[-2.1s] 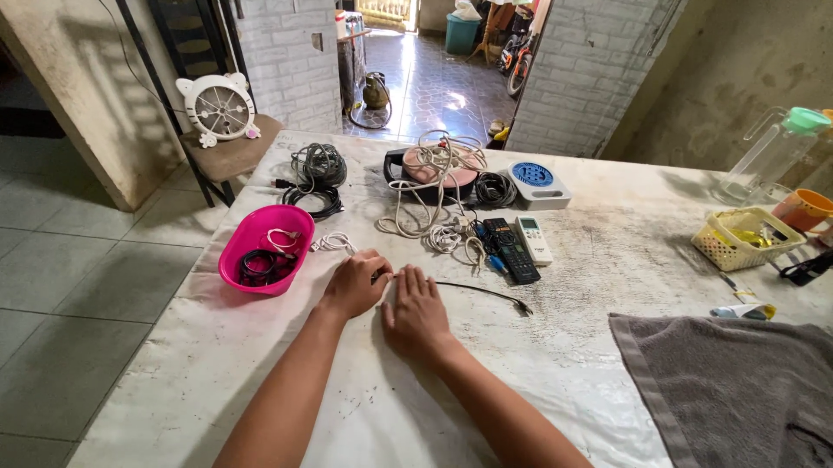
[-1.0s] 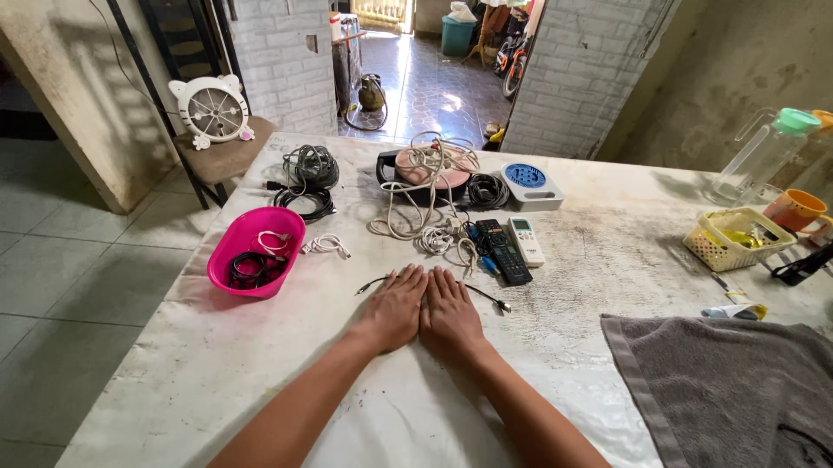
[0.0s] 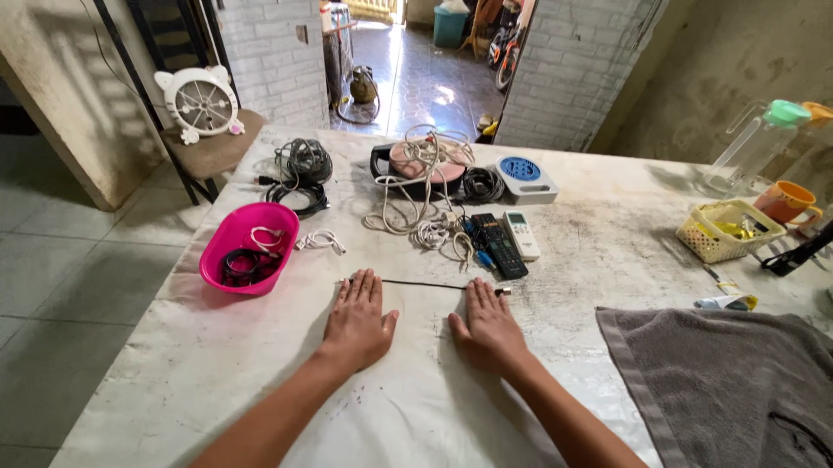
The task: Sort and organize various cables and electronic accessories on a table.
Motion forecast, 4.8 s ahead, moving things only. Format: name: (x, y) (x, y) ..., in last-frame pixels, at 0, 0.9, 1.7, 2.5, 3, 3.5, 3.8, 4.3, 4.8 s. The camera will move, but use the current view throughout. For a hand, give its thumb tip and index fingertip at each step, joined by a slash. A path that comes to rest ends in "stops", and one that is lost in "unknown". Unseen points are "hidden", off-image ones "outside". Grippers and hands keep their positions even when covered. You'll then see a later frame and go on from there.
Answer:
short black USB cable: (424, 283) (426, 277) (383, 286) (419, 281) (419, 274) (420, 278) (419, 279) (421, 256) (417, 280)
left hand: (394, 314)/(372, 274) (380, 296)/(377, 272) (366, 283)/(364, 281) (360, 276)/(358, 275) (348, 273)/(347, 263) (339, 275)/(347, 270) (337, 275)/(347, 270) (373, 305)/(384, 302) (405, 317)/(393, 311)
right hand: (451, 314)/(472, 279) (465, 304)/(477, 273) (398, 284)/(401, 284) (472, 291)/(485, 294) (491, 284)/(495, 275) (499, 288)/(490, 276) (498, 286)/(489, 274) (447, 310)/(446, 296) (430, 314)/(436, 299)

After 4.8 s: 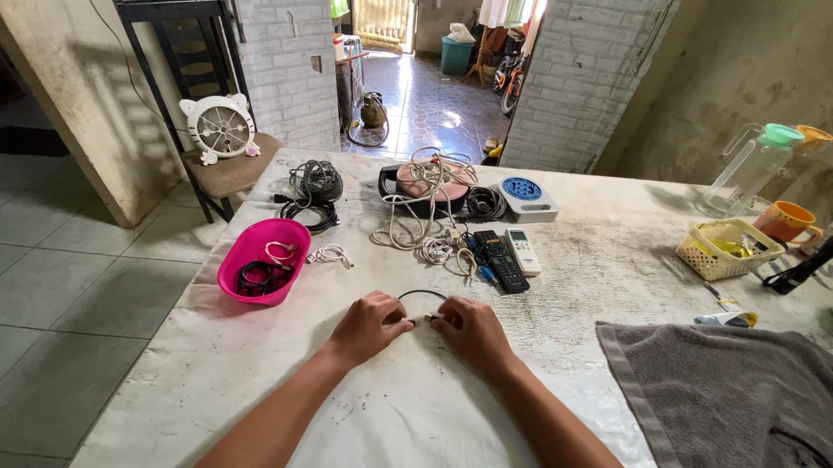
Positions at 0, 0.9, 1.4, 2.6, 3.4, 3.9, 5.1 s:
short black USB cable: (422, 291) (409, 266) (399, 270) (412, 259) (417, 292) (399, 284) (415, 269)
left hand: (409, 327)/(398, 321) (384, 288)/(386, 290) (383, 286)/(379, 277) (379, 278)/(387, 280) (390, 285)/(394, 284) (386, 277)/(397, 259) (396, 277)/(397, 291)
right hand: (434, 324)/(439, 310) (437, 293)/(431, 295) (429, 277)/(435, 281) (456, 264)/(456, 275) (445, 262)/(444, 259) (409, 293)/(411, 293) (440, 262)/(436, 257)

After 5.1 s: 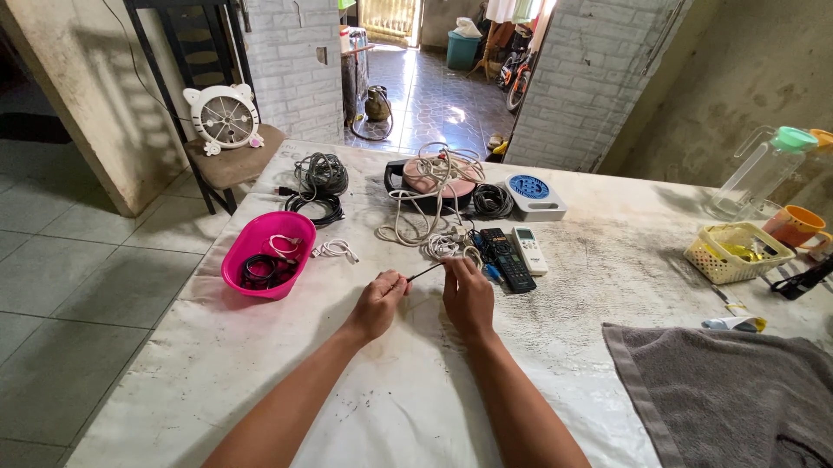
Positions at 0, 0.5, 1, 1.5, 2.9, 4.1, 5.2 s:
short black USB cable: (422, 272) (411, 278) stops
left hand: (403, 279)/(402, 293) (406, 280)/(415, 285) (404, 279)/(405, 280) (400, 284)/(412, 289) (410, 293)/(412, 273) (403, 279)/(403, 282) (404, 278)/(399, 280)
right hand: (448, 265)/(444, 260) (426, 281)/(426, 285) (413, 300)/(408, 288) (408, 294)/(413, 287) (424, 276)/(428, 278) (414, 288)/(417, 277) (411, 292)/(411, 278)

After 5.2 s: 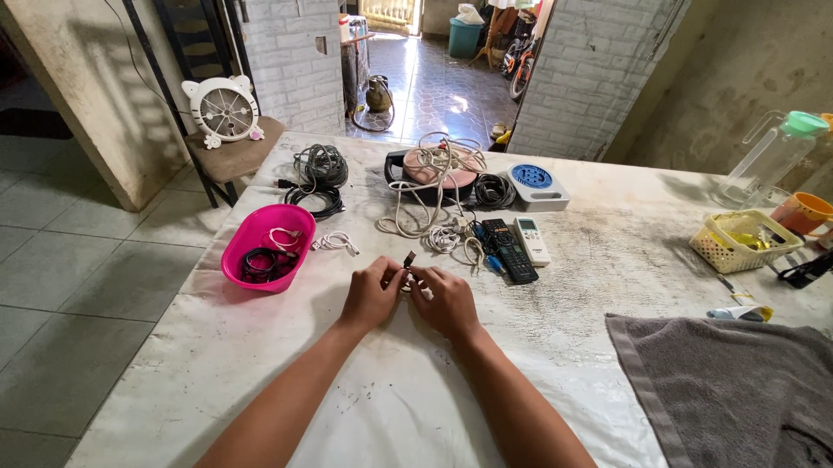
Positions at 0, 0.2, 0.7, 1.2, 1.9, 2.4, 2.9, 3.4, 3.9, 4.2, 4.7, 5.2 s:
left hand: (404, 271)/(399, 273) (404, 269)/(401, 262) (407, 274)/(413, 262) (406, 281)/(410, 267) (406, 285)/(399, 269) (407, 283)/(407, 272) (402, 285)/(408, 272) (410, 280)/(407, 270) (408, 279)/(404, 268) (406, 283)/(394, 266) stops
right hand: (411, 285)/(410, 271) (409, 282)/(408, 265) (415, 277)/(414, 262) (420, 279)/(419, 274) (413, 286)/(412, 280) (420, 282)/(417, 278) (422, 282)/(416, 269) (424, 274)/(422, 271) (414, 277)/(416, 278) (411, 280)/(410, 275) (417, 276)/(413, 272) (420, 274)/(417, 274)

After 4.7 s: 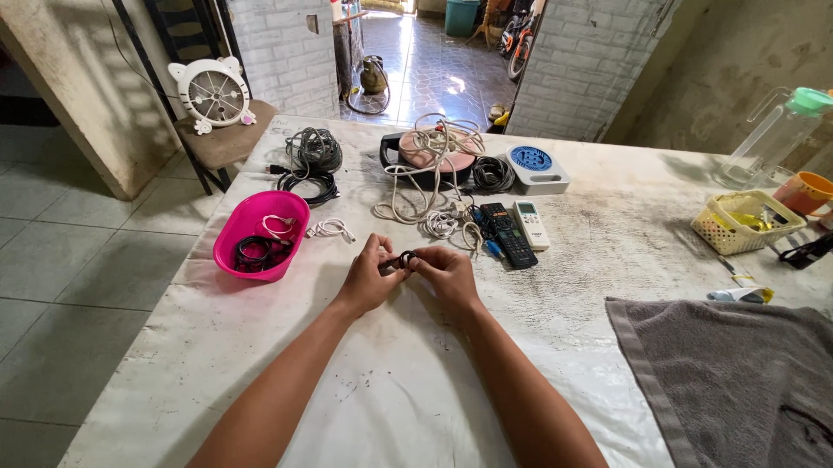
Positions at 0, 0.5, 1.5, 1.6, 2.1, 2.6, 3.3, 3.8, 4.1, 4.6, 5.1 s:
short black USB cable: (404, 261) (405, 262) (406, 268) (405, 268) (391, 261) (326, 237) stops
short white cable: (440, 222) (440, 222) (440, 222) (440, 222) (440, 222) (440, 222) (440, 222) (440, 222) (436, 221) (463, 206) (418, 273)
left hand: (408, 272)/(390, 253) (406, 271)/(392, 252) (403, 267)/(391, 241) (400, 265)/(389, 240) (378, 249)/(375, 247) (313, 236)/(316, 237) (380, 262)/(373, 255) (386, 267)/(384, 268) (384, 266)/(383, 267) (384, 270)/(382, 271) (409, 275)/(404, 265)
right hand: (413, 261)/(409, 257) (416, 259)/(414, 259) (418, 260)/(415, 249) (420, 260)/(415, 249) (403, 258)/(402, 252) (341, 237)/(338, 234) (461, 264)/(462, 259) (468, 234)/(471, 232) (445, 234)/(435, 214) (466, 194)/(467, 187) (428, 279)/(432, 274)

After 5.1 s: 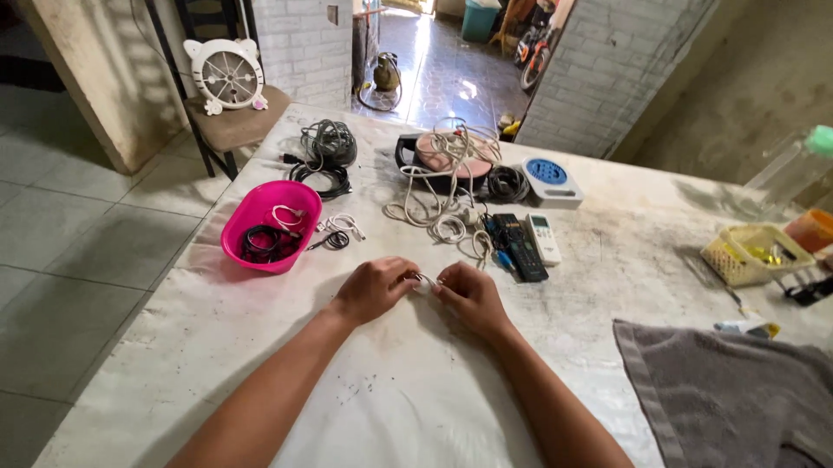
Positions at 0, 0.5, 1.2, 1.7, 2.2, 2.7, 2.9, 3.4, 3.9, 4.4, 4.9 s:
short white cable: (424, 281) (419, 272) (420, 273) (421, 262) (422, 230) (440, 234) (439, 226) (433, 228) (448, 242) (445, 239) (435, 254)
left hand: (418, 284)/(413, 273) (410, 269)/(408, 263) (411, 270)/(408, 265) (411, 260)/(407, 254) (416, 227)/(420, 217) (434, 227)/(432, 224) (441, 226)/(442, 215) (421, 223)/(422, 225) (428, 241)/(427, 238) (400, 221)/(398, 227) (443, 250)/(437, 237)
right hand: (436, 289)/(440, 284) (444, 275)/(446, 276) (432, 284)/(431, 277) (438, 271)/(438, 265) (427, 237)/(430, 223) (455, 246)/(455, 245) (440, 245)/(445, 241) (450, 237)/(447, 231) (478, 236)/(478, 237) (501, 240)/(496, 237) (446, 246)/(441, 234)

